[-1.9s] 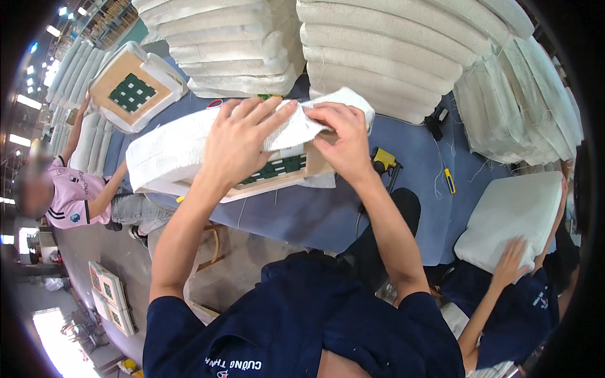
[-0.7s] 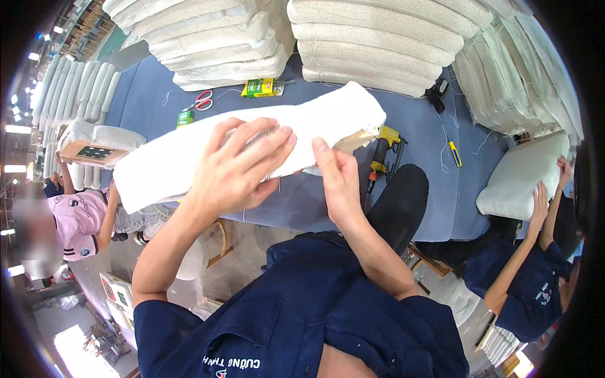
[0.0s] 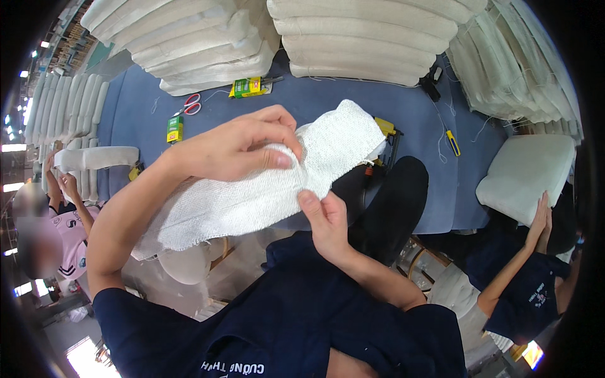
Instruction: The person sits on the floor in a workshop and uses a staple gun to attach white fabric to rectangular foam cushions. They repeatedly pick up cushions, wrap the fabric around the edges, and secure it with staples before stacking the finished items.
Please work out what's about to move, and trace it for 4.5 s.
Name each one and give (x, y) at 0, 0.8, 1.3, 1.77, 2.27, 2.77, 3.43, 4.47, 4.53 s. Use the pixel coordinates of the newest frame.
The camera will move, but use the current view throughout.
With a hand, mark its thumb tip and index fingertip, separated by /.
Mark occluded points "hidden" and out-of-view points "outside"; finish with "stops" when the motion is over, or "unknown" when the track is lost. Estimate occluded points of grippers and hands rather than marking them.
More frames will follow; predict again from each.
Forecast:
white fabric-covered seat cushion with wooden frame: (265, 181) (239, 146) (243, 140) (225, 138) (224, 141) (222, 141) (237, 149) (274, 145) (277, 143)
yellow pneumatic staple gun: (386, 137) (386, 137) (386, 137) (379, 138) (336, 168) (303, 160) (381, 157) (383, 168) (383, 168)
left hand: (285, 170)/(298, 160) (242, 151)/(280, 110) (260, 121)/(274, 99) (267, 117)/(277, 88) (264, 115)/(280, 87) (260, 117)/(278, 87) (276, 121)/(281, 89) (256, 122)/(250, 77) (256, 123)/(250, 76)
right hand: (299, 195)/(288, 189) (276, 141)/(275, 146) (321, 147)/(317, 149) (369, 133)/(387, 133) (324, 168)/(332, 144) (300, 167)/(304, 131) (365, 146)/(387, 140) outside outside

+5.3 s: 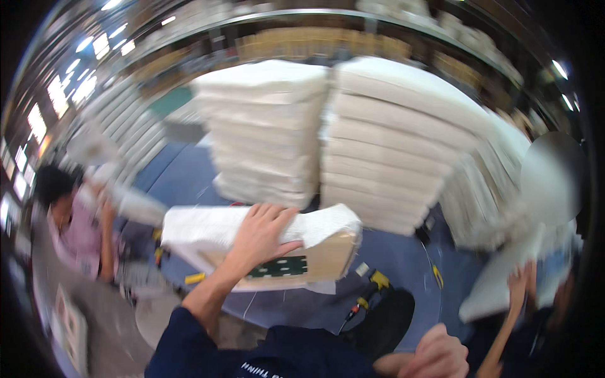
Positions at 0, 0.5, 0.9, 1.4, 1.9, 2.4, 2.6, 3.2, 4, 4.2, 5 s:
white fabric-covered seat cushion with wooden frame: (265, 246) (223, 261) (250, 225) (300, 279) (318, 269) (321, 248) (325, 245) (326, 243) (311, 242) (310, 246) (296, 271)
left hand: (297, 243)/(293, 210) (189, 284)/(174, 259) (220, 309)/(214, 300) (235, 294)/(256, 271) (288, 296)/(301, 237) (319, 275)/(298, 237) (332, 281)/(309, 241) (327, 277)/(329, 251) (321, 213)/(293, 179) (293, 248)/(281, 203) (258, 330)/(246, 278)
right hand: outside (290, 271)/(289, 262) (328, 167)/(326, 154) (301, 312)/(305, 290) (333, 283)/(353, 238) (342, 276)/(341, 277) (334, 267)/(335, 269) (345, 270)/(334, 266) (267, 287)/(270, 285) (302, 290)/(300, 287) (301, 232)/(290, 229)

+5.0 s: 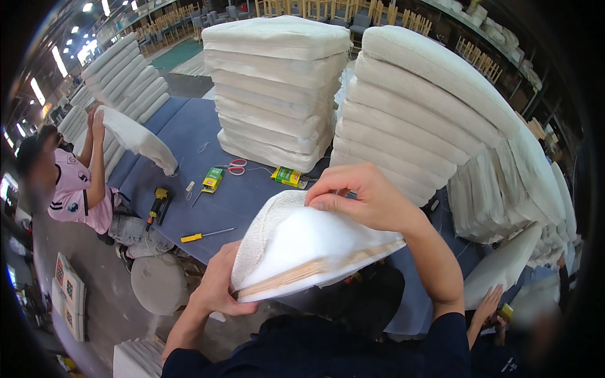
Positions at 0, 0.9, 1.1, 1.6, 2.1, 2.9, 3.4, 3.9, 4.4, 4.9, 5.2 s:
white fabric-covered seat cushion with wooden frame: (307, 246) (304, 237) (306, 233) (298, 236) (313, 216) (346, 229) (334, 222) (349, 231) (334, 225) (328, 216) (328, 213)
left hand: (257, 301)/(251, 245) (293, 257)/(289, 216) (295, 256)/(293, 217) (296, 255)/(289, 216) (320, 243)/(300, 193) (329, 270)/(325, 211) (318, 259)/(329, 214) (328, 257)/(338, 239) (315, 262)/(338, 233) (307, 256)/(330, 227) (303, 251)/(318, 217)
right hand: (320, 204)/(308, 198) (367, 190)/(366, 182) (365, 186)/(360, 177) (345, 155)/(363, 187) (391, 132)/(378, 153) (352, 261)/(349, 272) (327, 246)/(323, 242) (347, 260)/(337, 257) (327, 260)/(319, 253) (321, 255)/(312, 251) (318, 251)/(309, 248)

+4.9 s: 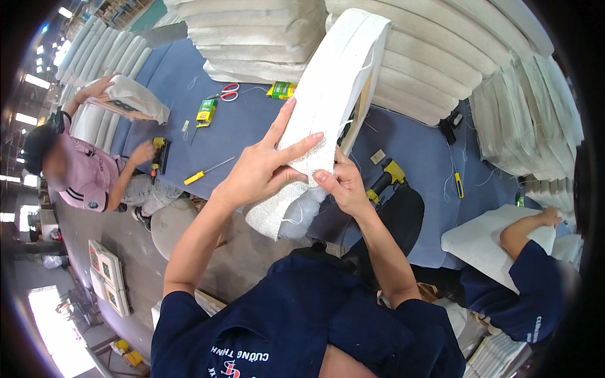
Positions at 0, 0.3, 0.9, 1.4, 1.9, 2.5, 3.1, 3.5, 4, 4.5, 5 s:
white fabric-covered seat cushion with wooden frame: (320, 125) (319, 121) (315, 116) (308, 115) (310, 116) (317, 111) (317, 109) (282, 138) (276, 121) (331, 159) (331, 130)
yellow pneumatic staple gun: (388, 179) (388, 179) (388, 179) (388, 178) (365, 182) (336, 187) (388, 190) (409, 158) (389, 158) stops
left hand: (300, 178)/(321, 138) (295, 173)/(307, 128) (283, 146)/(264, 106) (281, 149)/(268, 105) (288, 160)/(279, 113) (277, 167)/(271, 117) (297, 91)/(287, 47) (236, 161)/(242, 119) (260, 149)/(283, 89) (330, 206)/(342, 106) (308, 171)/(341, 105)
right hand: (315, 176)/(305, 171) (311, 171)/(302, 168) (298, 172)/(298, 168) (378, 172)/(393, 176) (346, 199)/(337, 183) (312, 197)/(312, 197) (391, 176)/(391, 176) (407, 145)/(413, 152) (327, 159)/(355, 115) (334, 191)/(380, 120) (336, 151)/(375, 86)

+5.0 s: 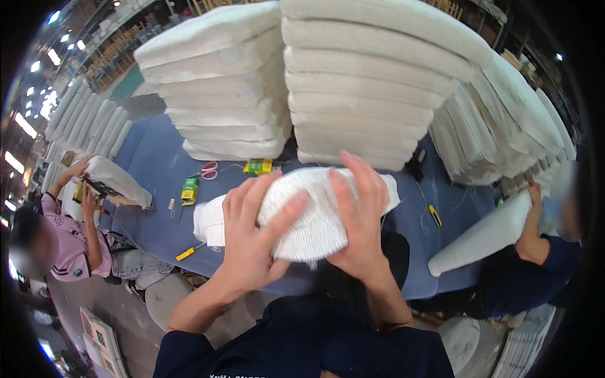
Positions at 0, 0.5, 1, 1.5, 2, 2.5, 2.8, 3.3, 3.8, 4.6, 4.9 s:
white fabric-covered seat cushion with wooden frame: (301, 214) (262, 212) (261, 229) (263, 231) (257, 214) (249, 196) (236, 179) (234, 183) (246, 189) (243, 192) (198, 227)
yellow pneumatic staple gun: (356, 220) (356, 220) (356, 220) (356, 220) (356, 220) (356, 220) (356, 220) (374, 207) (277, 259) (317, 215) (356, 229)
left hand: (289, 246)/(305, 195) (279, 239)/(225, 193) (278, 243)/(227, 209) (270, 248)/(240, 221) (262, 247)/(248, 204) (249, 205)/(256, 176) (212, 138)/(212, 110) (205, 153)/(204, 123) (218, 170)/(223, 131) (189, 181)/(188, 145) (258, 203)/(248, 147)
right hand: (308, 228)/(330, 173) (279, 232)/(280, 250) (295, 259)/(284, 263) (278, 266)/(266, 268) (263, 239)/(268, 267) (248, 224)/(245, 228) (332, 196)/(330, 199) (368, 194)/(374, 197) (270, 244)/(270, 223) (296, 226)/(298, 219) (346, 221)/(364, 218)

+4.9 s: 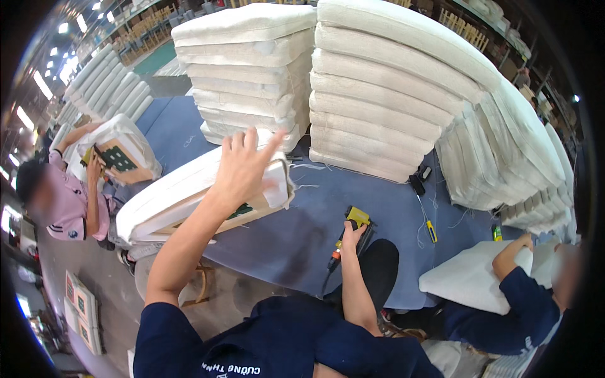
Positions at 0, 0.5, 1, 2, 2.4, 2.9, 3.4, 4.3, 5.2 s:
white fabric-covered seat cushion with wooden frame: (208, 194) (263, 167) (276, 171) (310, 154) (305, 151) (320, 166) (328, 202) (342, 191) (325, 155)
yellow pneumatic staple gun: (353, 230) (339, 233) stops
left hand: (267, 182)/(268, 128) (265, 187)/(253, 113) (268, 193)/(239, 122) (314, 176)/(311, 113) (312, 158)/(315, 107) (323, 186)/(344, 148) (325, 244)/(326, 183) (334, 149)/(354, 158) (332, 169)/(336, 132)
right hand: (344, 221)/(361, 221) (314, 188)/(332, 141) (275, 192)/(283, 131) (330, 170)/(325, 146) (335, 162)/(326, 151) (344, 186)/(335, 191) (351, 248)/(336, 250) (377, 225)/(357, 219) (340, 179)/(320, 183)

